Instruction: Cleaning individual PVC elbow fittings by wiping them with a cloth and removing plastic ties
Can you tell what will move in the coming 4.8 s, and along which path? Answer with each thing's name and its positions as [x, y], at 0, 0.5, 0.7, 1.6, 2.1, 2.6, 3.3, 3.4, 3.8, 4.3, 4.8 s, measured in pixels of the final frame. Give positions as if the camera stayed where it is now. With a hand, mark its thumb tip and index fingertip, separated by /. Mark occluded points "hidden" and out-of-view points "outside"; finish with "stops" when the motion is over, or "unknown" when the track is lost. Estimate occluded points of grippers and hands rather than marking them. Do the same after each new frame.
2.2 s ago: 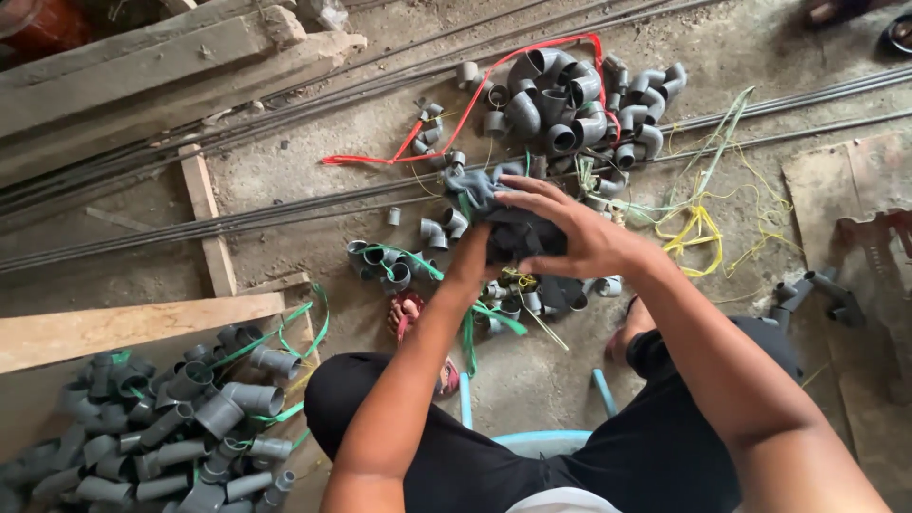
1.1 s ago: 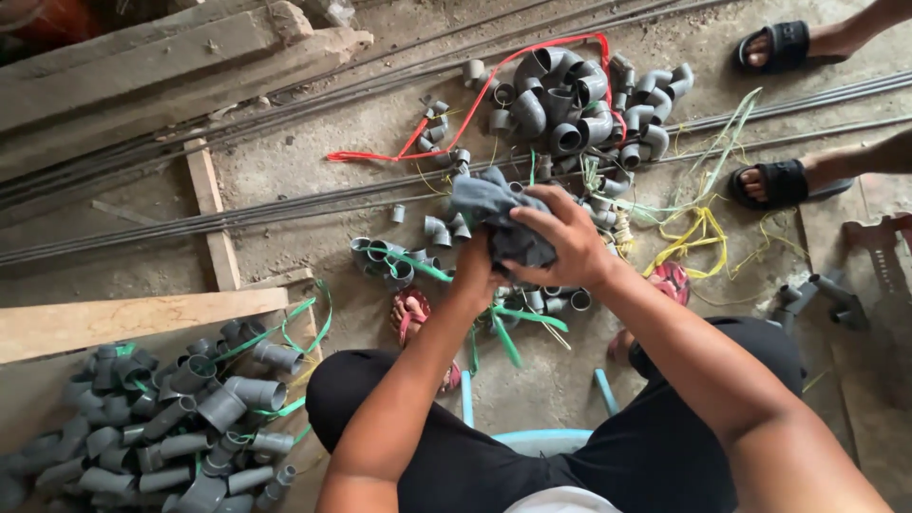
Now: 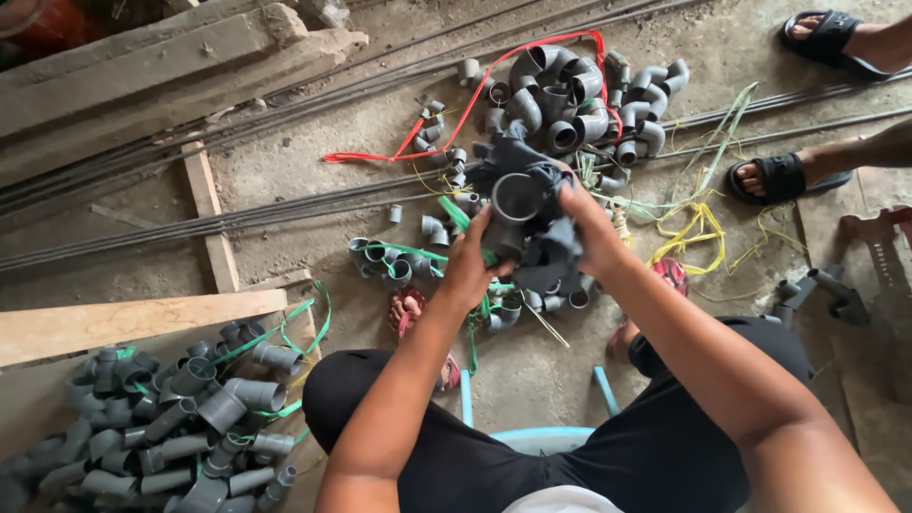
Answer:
dark grey cloth: [549, 228] [542, 209] [525, 194] [525, 270] [539, 288] [551, 185] [568, 279] [567, 267] [582, 196] [543, 233] [534, 212]
large grey PVC elbow: [516, 207] [505, 201] [505, 212] [485, 217] [507, 241] [511, 200] [518, 230] [506, 224] [493, 224] [497, 234] [495, 235]
green plastic tie: [467, 235] [471, 251] [485, 241] [441, 237] [457, 248] [469, 245] [455, 243] [448, 237] [471, 276] [465, 248] [460, 236]
left hand: [477, 205]/[501, 220] [482, 211]/[504, 227] [500, 218]/[499, 213] [471, 209]/[485, 206] [484, 252]/[498, 213] [508, 216]/[504, 212] [488, 226]/[499, 212] [472, 213]/[482, 210] [471, 201]/[494, 199] [483, 208]/[488, 205] [502, 214]/[497, 203]
right hand: [561, 185]/[539, 158] [512, 223]/[533, 160] [506, 239]/[518, 181] [506, 230]/[514, 195] [529, 216]/[519, 206] [522, 238]/[531, 180] [555, 204]/[542, 192] [552, 198]/[541, 200] [602, 162]/[607, 158] [552, 283]/[538, 187] [544, 252]/[538, 203]

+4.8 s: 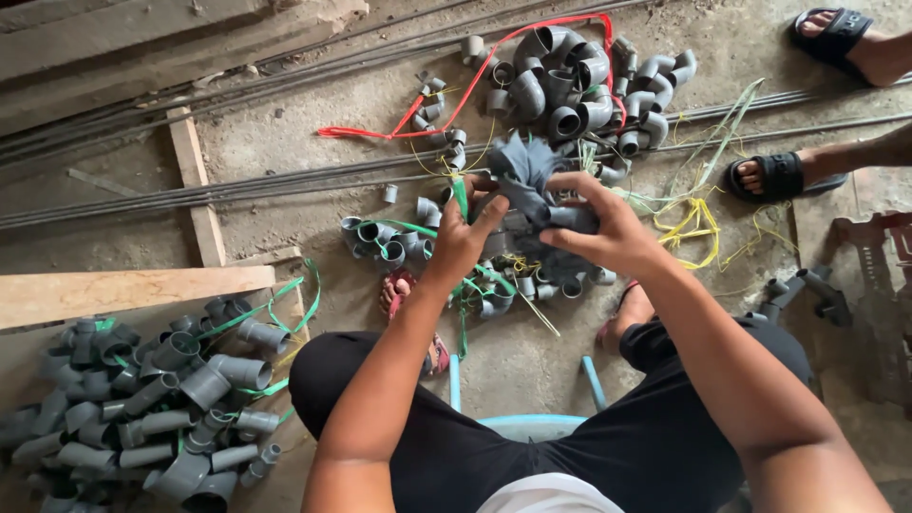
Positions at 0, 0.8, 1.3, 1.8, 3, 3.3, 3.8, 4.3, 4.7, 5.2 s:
dark grey cloth: [537, 200] [539, 238] [541, 262] [572, 304] [604, 254] [575, 243] [535, 246] [586, 213] [575, 224] [575, 281]
large grey PVC elbow: [496, 221] [505, 242] [517, 247] [520, 235] [464, 206] [485, 235] [490, 254] [479, 215] [494, 220] [509, 224]
green plastic tie: [459, 221] [479, 218] [497, 235] [497, 245] [436, 226] [452, 250] [463, 236] [445, 244] [454, 235] [493, 261]
left hand: [504, 199]/[498, 188] [510, 214]/[506, 231] [519, 234]/[515, 227] [527, 237]/[526, 213] [466, 215]/[456, 181] [477, 210]/[491, 221] [487, 219]/[494, 228] [457, 193]/[483, 186] [487, 200]/[499, 193] [516, 245]/[503, 200]
right hand: [544, 241]/[541, 190] [550, 278]/[544, 257] [532, 284]/[550, 266] [553, 283]/[527, 259] [615, 239]/[569, 210] [590, 263]/[548, 210] [545, 281]/[526, 244] [591, 199]/[585, 155] [578, 190]/[574, 172] [566, 243]/[576, 246]

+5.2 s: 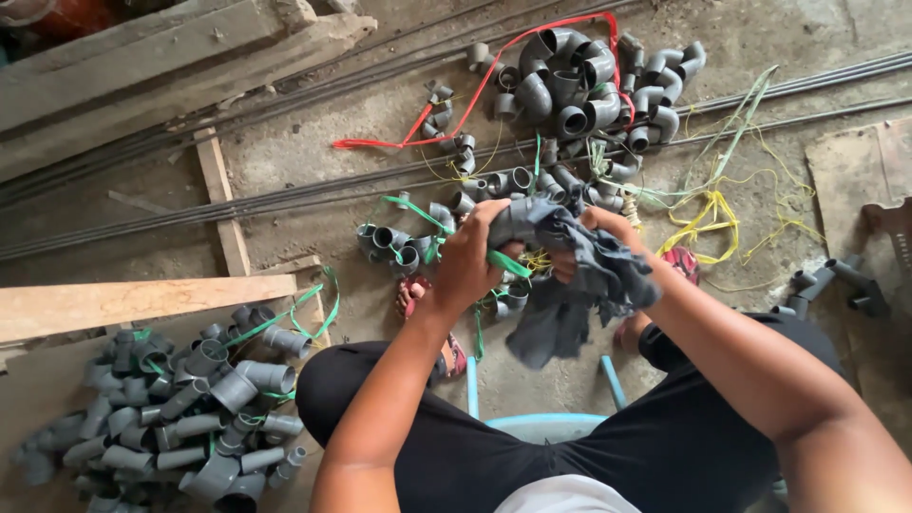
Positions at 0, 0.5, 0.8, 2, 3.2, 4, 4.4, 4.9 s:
dark grey cloth: [581, 278] [631, 199] [574, 195] [596, 249] [564, 253] [539, 241] [573, 277] [588, 223]
large grey PVC elbow: [513, 224] [507, 247] [492, 249] [508, 229] [506, 198] [501, 220] [511, 224] [499, 208]
green plastic tie: [499, 261] [473, 250] [460, 259] [489, 212] [486, 249] [462, 241] [487, 251] [479, 239]
left hand: [521, 244]/[507, 200] [507, 224]/[517, 225] [490, 213]/[515, 241] [509, 203]/[489, 214] [508, 245]/[488, 174] [486, 203]/[495, 241] [497, 244]/[503, 202] [481, 230]/[482, 186]
right hand: [571, 241]/[581, 244] [552, 264]/[527, 246] [561, 235]/[532, 227] [514, 274]/[539, 270] [554, 230]/[557, 228] [541, 255]/[522, 223] [560, 249]/[560, 250] [612, 189]/[610, 205]

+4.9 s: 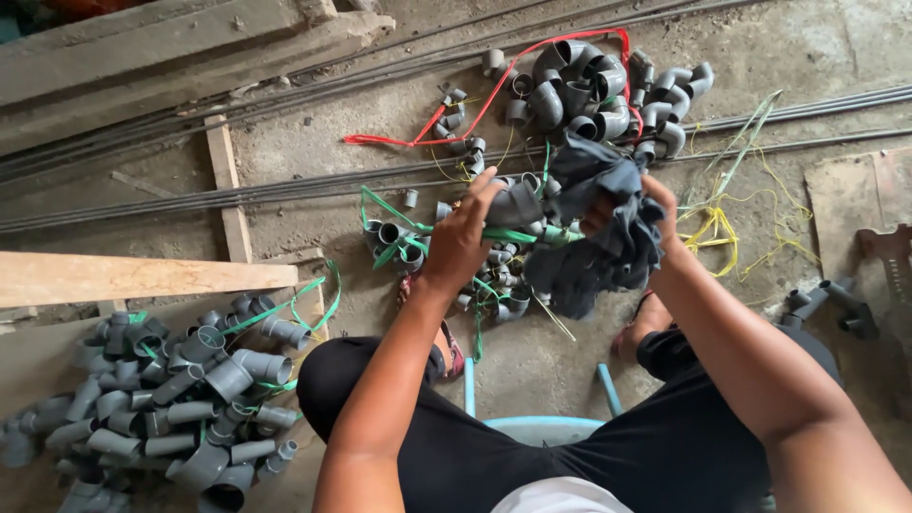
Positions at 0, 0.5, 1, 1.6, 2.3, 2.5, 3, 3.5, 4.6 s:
dark grey cloth: [601, 225] [604, 208] [575, 203] [615, 258] [616, 213] [557, 265] [561, 196] [557, 170] [568, 204]
large grey PVC elbow: [513, 207] [503, 208] [505, 218] [502, 215] [513, 219] [517, 214] [494, 192] [498, 195] [504, 238]
green plastic tie: [492, 237] [468, 236] [472, 228] [463, 225] [479, 221] [490, 223] [463, 240] [458, 221] [455, 265]
left hand: [494, 228]/[499, 184] [481, 199]/[506, 180] [498, 197]/[505, 199] [485, 201]/[491, 201] [499, 208]/[502, 206] [501, 216]/[501, 198] [471, 179]/[492, 208] [491, 206]/[502, 204] [514, 269]/[503, 206]
right hand: [627, 193]/[624, 209] [613, 164]/[604, 168] [557, 220]/[539, 202] [587, 227]/[604, 222] [552, 249]/[559, 243] [546, 240]/[547, 237] [570, 202]/[551, 168] [541, 238]/[506, 210] [551, 278]/[519, 275]

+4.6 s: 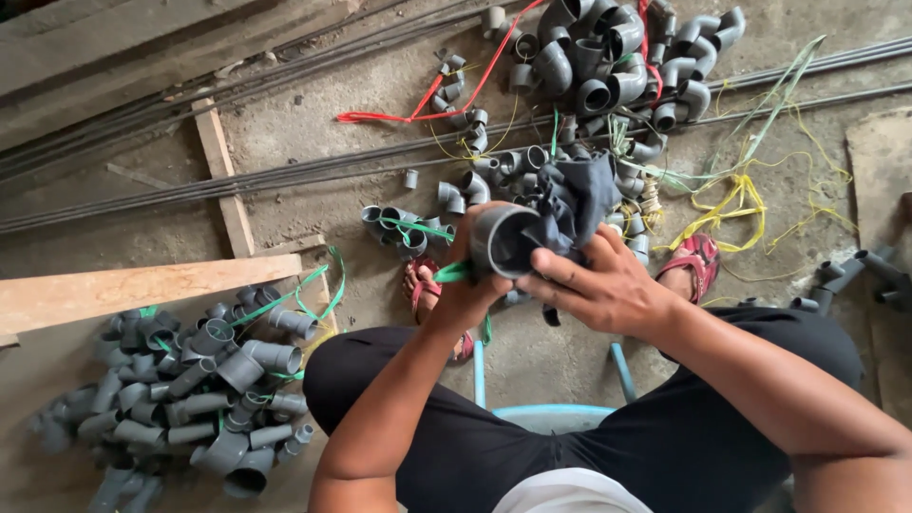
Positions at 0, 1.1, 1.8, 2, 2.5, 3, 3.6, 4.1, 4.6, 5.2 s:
dark grey cloth: [577, 202] [589, 229] [592, 257] [585, 253] [593, 226] [597, 228] [570, 272] [561, 273] stops
large grey PVC elbow: [506, 241] [514, 272] [531, 213] [531, 201] [563, 162] [566, 164] [538, 210] [545, 197] [542, 205] [544, 196]
green plastic tie: [453, 272] [447, 299] [481, 207] [483, 232] [496, 209] [507, 209] [497, 235] [514, 234] [511, 244] [516, 229]
left hand: [518, 275]/[505, 204] [514, 303]/[521, 221] [485, 196]/[535, 203] [454, 198]/[515, 184] [473, 212]/[479, 211] [492, 209]/[492, 193] [497, 218]/[513, 186] [518, 232]/[523, 169] [506, 209]/[518, 188] [534, 240]/[516, 162]
right hand: [559, 285]/[523, 282] [557, 317]/[535, 315] [560, 221]/[549, 160] [570, 198]/[560, 154] [606, 172]/[607, 114] [593, 197]/[618, 125] [539, 252]/[533, 195] [547, 227]/[540, 212] [545, 240]/[537, 222] [546, 231]/[543, 210]

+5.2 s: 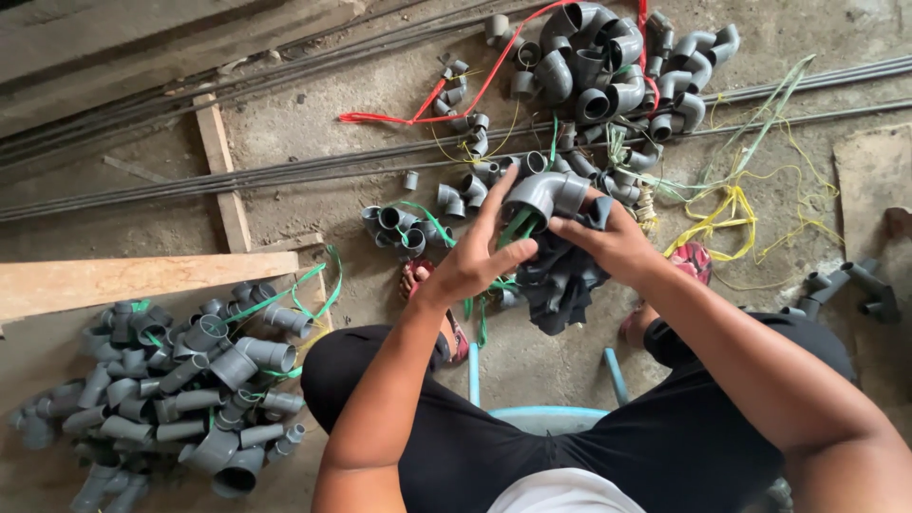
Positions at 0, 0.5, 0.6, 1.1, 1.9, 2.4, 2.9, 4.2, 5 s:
dark grey cloth: [560, 276] [559, 267] [555, 270] [554, 270] [608, 224] [641, 237] [669, 217] [585, 251] [530, 273]
large grey PVC elbow: [543, 197] [547, 190] [546, 192] [537, 197] [611, 145] [644, 159] [684, 140] [555, 204] [487, 245]
green plastic tie: [516, 228] [511, 218] [510, 215] [500, 228] [517, 274] [520, 270] [528, 179] [495, 222] [480, 245]
left hand: [533, 239]/[516, 162] [526, 219]/[520, 215] [523, 219]/[519, 218] [532, 224]/[497, 186] [501, 277]/[499, 266] [523, 304]/[520, 307] [519, 205]/[510, 208] [528, 243]/[523, 208] [458, 261]/[476, 192]
right hand: [544, 231]/[541, 210] [541, 229]/[541, 208] [544, 233]/[541, 215] [536, 232]/[538, 212] [618, 167]/[618, 160] [660, 178]/[650, 182] [692, 164]/[695, 144] [567, 220]/[569, 191] [518, 236]/[511, 228]

